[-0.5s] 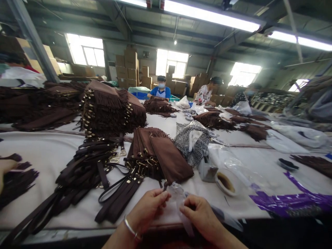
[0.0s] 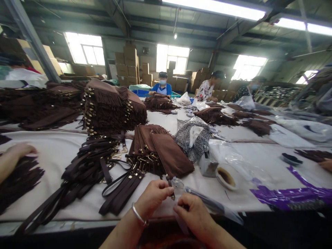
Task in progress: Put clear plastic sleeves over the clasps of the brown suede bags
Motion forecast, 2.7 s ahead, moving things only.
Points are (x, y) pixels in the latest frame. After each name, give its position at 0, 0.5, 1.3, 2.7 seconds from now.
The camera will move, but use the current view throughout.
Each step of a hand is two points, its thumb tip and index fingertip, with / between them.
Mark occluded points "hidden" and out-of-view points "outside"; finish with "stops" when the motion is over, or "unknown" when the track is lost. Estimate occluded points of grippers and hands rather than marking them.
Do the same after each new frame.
small clear plastic sleeve: (179, 211) (169, 210) (163, 181) (160, 177)
left hand: (176, 189)/(170, 195) (166, 190)/(165, 197) (161, 173)/(161, 180) (164, 180)/(162, 181)
right hand: (177, 208)/(179, 213) (166, 193)/(170, 200) (168, 190)/(165, 192) (166, 174)/(165, 177)

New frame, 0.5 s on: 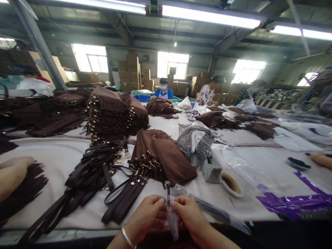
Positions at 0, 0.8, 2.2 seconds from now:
small clear plastic sleeve: (172, 218) (166, 188) (163, 183)
left hand: (170, 197)/(169, 204) (164, 179)/(164, 186) (167, 187)/(165, 188)
right hand: (169, 200)/(173, 207) (171, 196)/(168, 198) (169, 180)/(168, 183)

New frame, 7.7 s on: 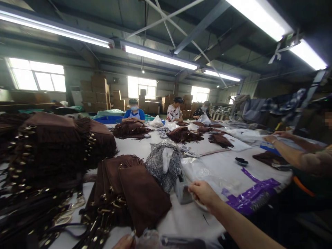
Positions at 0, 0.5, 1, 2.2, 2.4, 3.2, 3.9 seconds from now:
brown suede bag with wrist strap: hidden (144, 196) (142, 196) (144, 196) (144, 197) (144, 203) (143, 204)
small clear plastic sleeve: hidden (134, 236) (132, 244) outside outside outside outside
right hand: (190, 187)/(191, 191) (193, 195)/(193, 199) (138, 242)/outside (141, 248)/(137, 245) outside/(139, 243) outside outside

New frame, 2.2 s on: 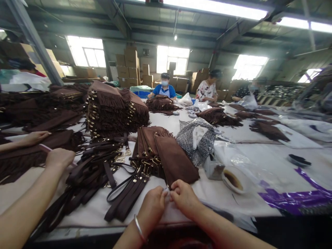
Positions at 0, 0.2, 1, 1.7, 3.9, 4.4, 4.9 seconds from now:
brown suede bag with wrist strap: hidden hidden hidden hidden (160, 140) (159, 141) (164, 147)
left hand: (166, 191)/(166, 200) (170, 191)/(167, 201) (169, 194)/(168, 202) (168, 197)/(167, 208) (146, 148)/(148, 148) (150, 151)/(150, 152) (163, 166)/(164, 173)
right hand: (173, 193)/(170, 191) (174, 195)/(172, 190) (176, 202)/(170, 205) (172, 196)/(177, 214) unknown

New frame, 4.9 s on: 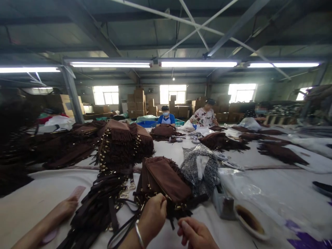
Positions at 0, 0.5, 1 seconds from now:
brown suede bag with wrist strap: (167, 178) (172, 183) (173, 184)
left hand: (167, 200)/(168, 209) (174, 197)/(171, 208) (171, 199)/(172, 203)
right hand: (180, 224)/(177, 231) (177, 219)/(177, 230) (186, 232)/(186, 248)

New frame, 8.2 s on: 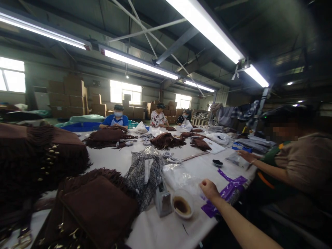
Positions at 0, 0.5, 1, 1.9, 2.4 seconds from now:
brown suede bag with wrist strap: hidden (99, 213) (97, 214) (94, 216) (94, 218)
small clear plastic sleeve: (196, 187) (148, 235) outside outside outside
right hand: (200, 184)/(201, 187) (153, 235)/(156, 243) outside outside outside

